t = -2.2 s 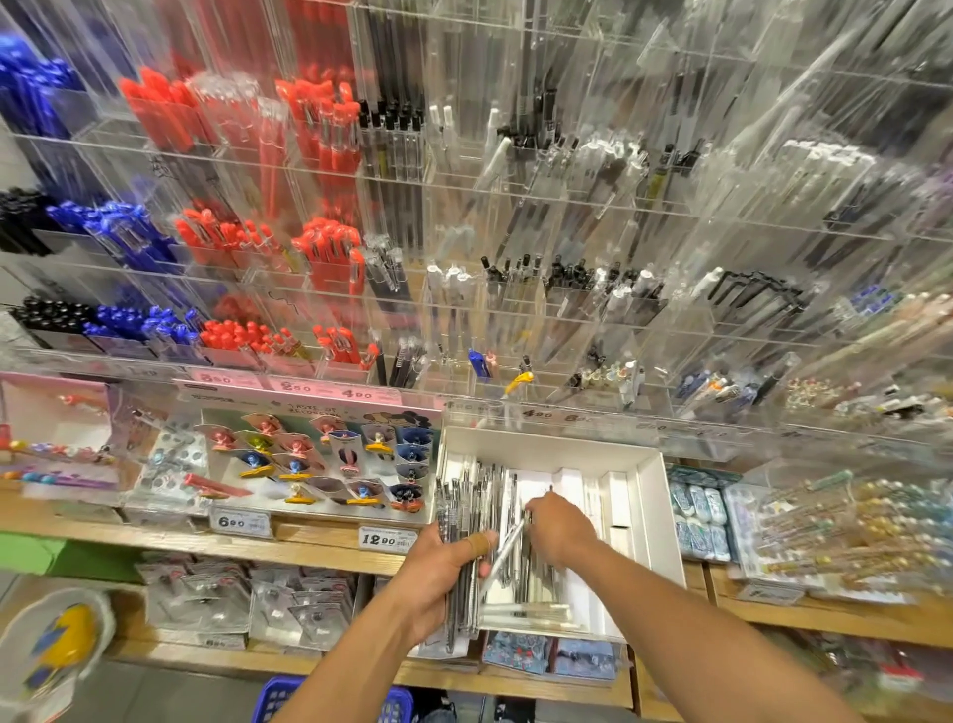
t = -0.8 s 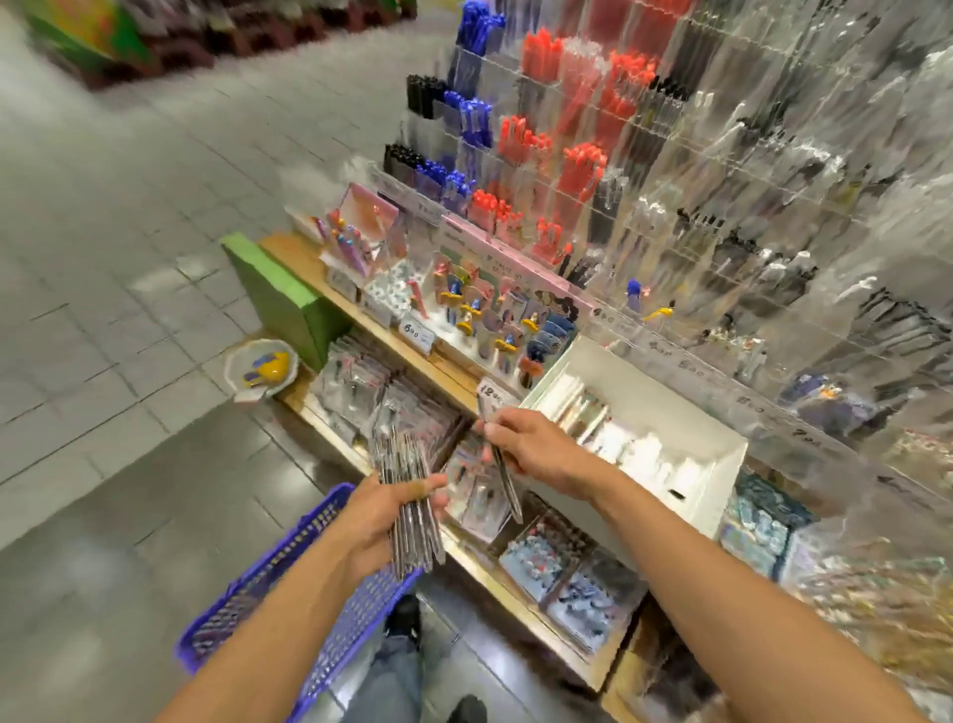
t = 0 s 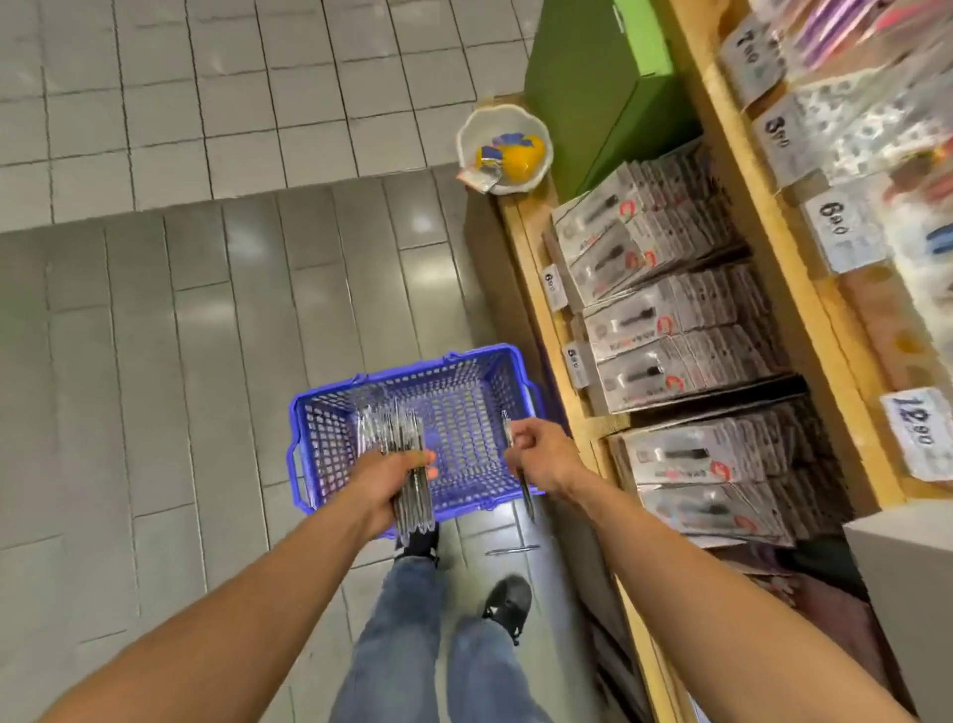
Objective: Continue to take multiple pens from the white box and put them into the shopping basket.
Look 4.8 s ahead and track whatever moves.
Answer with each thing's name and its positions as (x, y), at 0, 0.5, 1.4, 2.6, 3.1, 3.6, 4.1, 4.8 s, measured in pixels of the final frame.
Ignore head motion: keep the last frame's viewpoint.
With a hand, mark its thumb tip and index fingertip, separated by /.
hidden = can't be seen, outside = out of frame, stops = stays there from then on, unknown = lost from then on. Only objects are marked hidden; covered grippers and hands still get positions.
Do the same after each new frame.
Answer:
bunch of silver pens: (402, 470) (442, 426) (466, 415) stops
dark silver pen: (520, 467) (480, 423) hidden hidden hidden hidden hidden hidden
slim silver pen: (512, 550) (512, 550) (512, 550) (505, 551) (481, 541) (442, 496) (440, 435) (442, 415)
left hand: (433, 462)/(431, 455) (452, 426)/(451, 425) (453, 427)/(457, 424) (469, 504)/(475, 502) (456, 504)/(459, 501) (441, 487)/(440, 480) (443, 433)/(442, 428) (447, 422)/(438, 416)
right hand: (517, 463)/(508, 442) (475, 420)/(479, 412) (478, 427)/(479, 421) (519, 547)/(514, 540) (489, 549)/(490, 548) (446, 509)/(453, 499) (491, 426)/(490, 425) (478, 419)/(488, 408)

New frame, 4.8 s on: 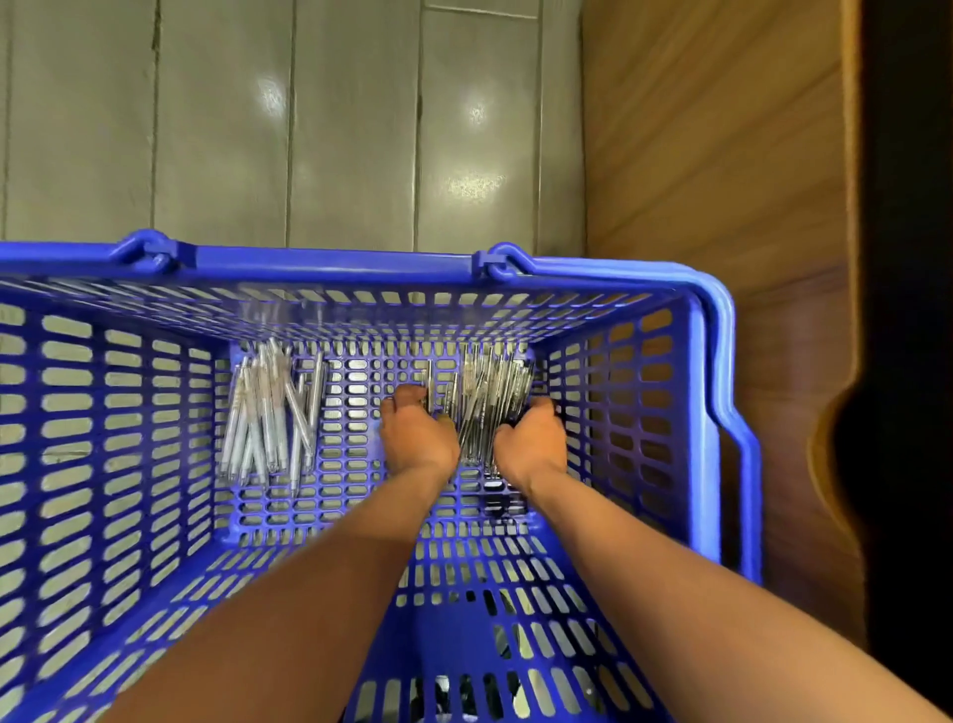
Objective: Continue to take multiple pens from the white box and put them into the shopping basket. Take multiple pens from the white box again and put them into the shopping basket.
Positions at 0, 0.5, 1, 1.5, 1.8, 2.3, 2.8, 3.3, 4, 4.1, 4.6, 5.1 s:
bunch of silver pens: (485, 400) (483, 399) (474, 418) stops
left hand: (439, 416)/(422, 396) (464, 398)/(435, 370) (409, 406)/(419, 410) unknown
right hand: (506, 427)/(530, 407) (503, 419)/(533, 385) (536, 399)/(521, 429) unknown

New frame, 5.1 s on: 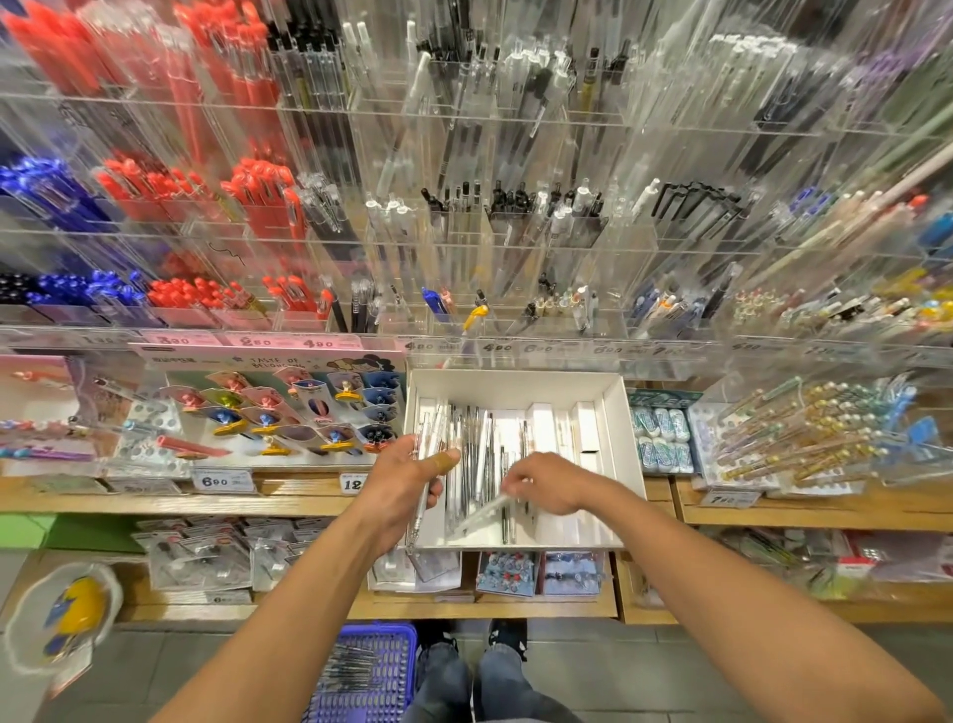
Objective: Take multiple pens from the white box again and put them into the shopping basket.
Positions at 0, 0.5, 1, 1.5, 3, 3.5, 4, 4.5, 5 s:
bunch of white pens: (427, 470) (434, 465) (417, 476) (425, 472) (407, 485) (386, 502) (384, 504) (397, 505) (373, 525)
left hand: (459, 450)/(431, 437) (474, 440)/(464, 456) (445, 443)/(442, 450) (464, 447)/(452, 450) (430, 443)/(438, 454) (404, 464)/(414, 462) (412, 470)/(415, 469) (427, 460)/(442, 469) (402, 486)/(398, 486)
right hand: (509, 489)/(503, 494) (472, 409)/(467, 403) (534, 447)/(535, 428) (493, 432)/(496, 431) (421, 469)/(425, 461) (450, 457)/(466, 475) (452, 462)/(464, 475) (402, 493)/(412, 482) (450, 446)/(458, 456)

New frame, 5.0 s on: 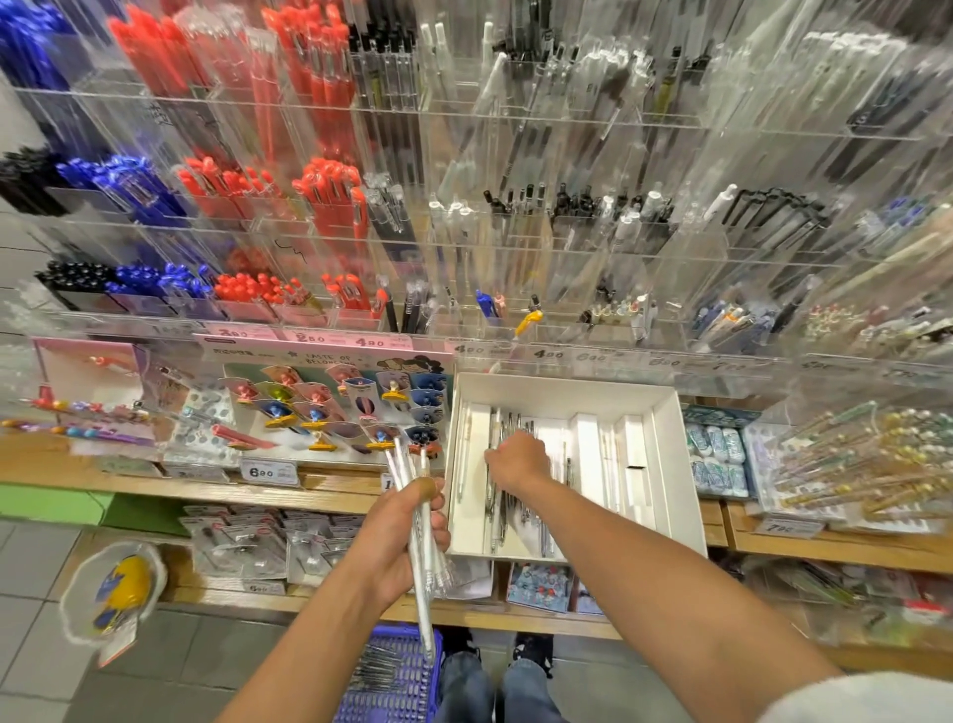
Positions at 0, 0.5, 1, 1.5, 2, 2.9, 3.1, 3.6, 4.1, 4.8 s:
bunch of white pens: (417, 528) (425, 521) (442, 499) (447, 478) (443, 485) (458, 493) (461, 496) (436, 504) (383, 567) outside
white pen: hidden hidden hidden hidden hidden hidden hidden hidden (473, 495) outside
left hand: (448, 490)/(443, 489) (452, 466)/(454, 469) (481, 455)/(475, 456) (472, 442)/(476, 443) (474, 449)/(470, 446) (497, 452)/(507, 458) (504, 474)/(502, 462) (470, 478)/(472, 477) (408, 539)/(417, 526) outside
right hand: (492, 452)/(500, 463) (481, 453)/(486, 467) (445, 498)/(465, 483) (479, 510)/(481, 477) (499, 453)/(500, 459) (480, 461)/(476, 459) (502, 439)/(503, 451) (543, 459)/(550, 465) (458, 479)/(459, 478) outside

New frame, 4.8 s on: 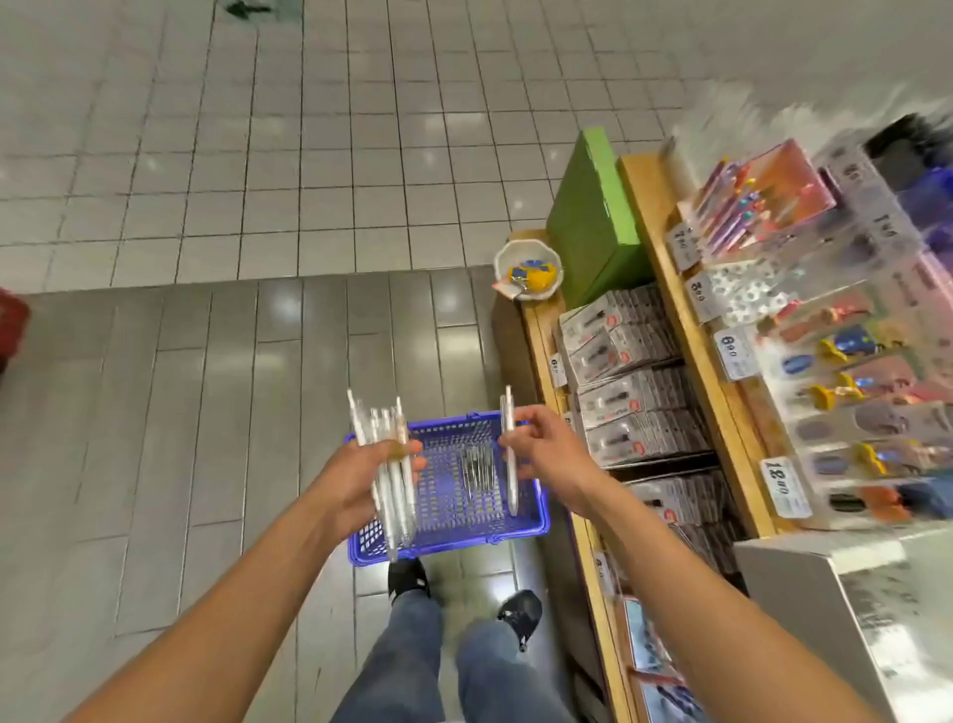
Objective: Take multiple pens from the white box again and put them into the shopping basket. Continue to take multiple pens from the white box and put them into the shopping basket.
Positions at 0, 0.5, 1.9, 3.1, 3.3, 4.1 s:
bunch of white pens: (387, 474) (360, 496) (391, 478) hidden hidden hidden
white pen: (509, 450) (420, 479) (405, 496) hidden hidden hidden
left hand: (413, 455)/(422, 451) (375, 488)/(374, 478) (385, 483)/(386, 480) (722, 475)/(733, 488) (859, 522)/(859, 533) (929, 572)/(933, 587)
right hand: (506, 440)/(506, 424) (423, 481)/(420, 468) (420, 483)/(423, 480) (946, 666)/(887, 631) outside (826, 607)/(828, 620)

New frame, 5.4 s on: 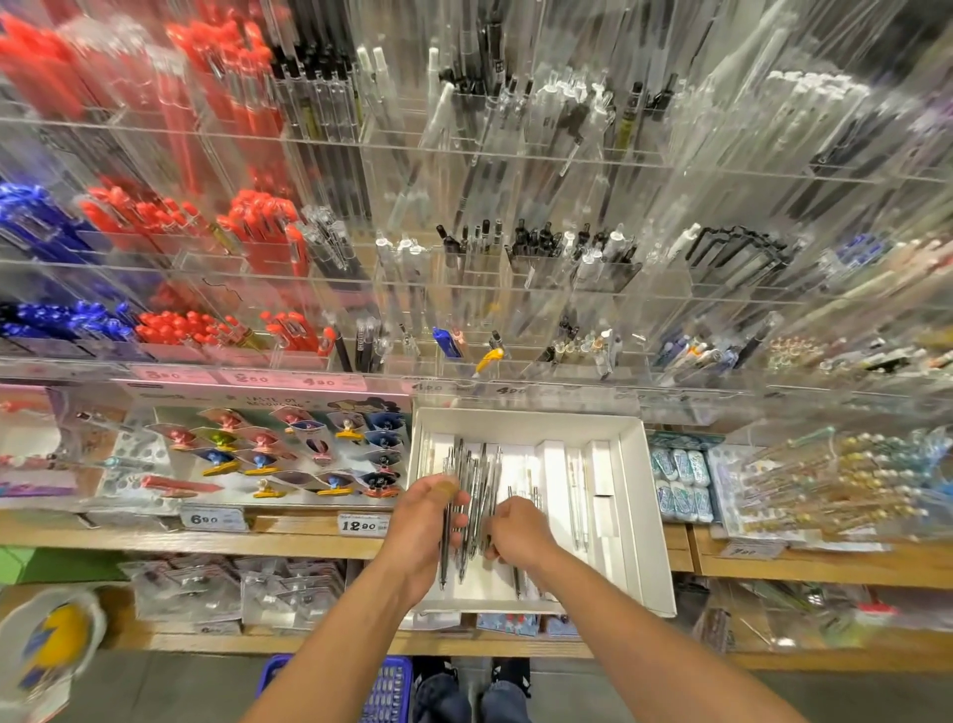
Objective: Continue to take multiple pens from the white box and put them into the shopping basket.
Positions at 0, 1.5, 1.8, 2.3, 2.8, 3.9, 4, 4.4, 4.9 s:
second bunch of silver pens: (448, 529) (444, 524) (448, 529) (436, 544) stops
left hand: (451, 484)/(461, 480) (457, 484)/(462, 487) (472, 479)/(463, 489) (458, 493)/(453, 495) (460, 501)/(462, 501) (453, 498)/(453, 498) (453, 500)/(453, 497) (471, 491)/(457, 498) (460, 511)/(453, 501)
right hand: (488, 522)/(487, 530) (472, 484)/(484, 494) (447, 516)/(461, 519) (505, 525)/(493, 528) (487, 512)/(501, 521) (489, 521)/(487, 530) (477, 521)/(480, 531) (463, 510)/(473, 513) (502, 479)/(506, 476)

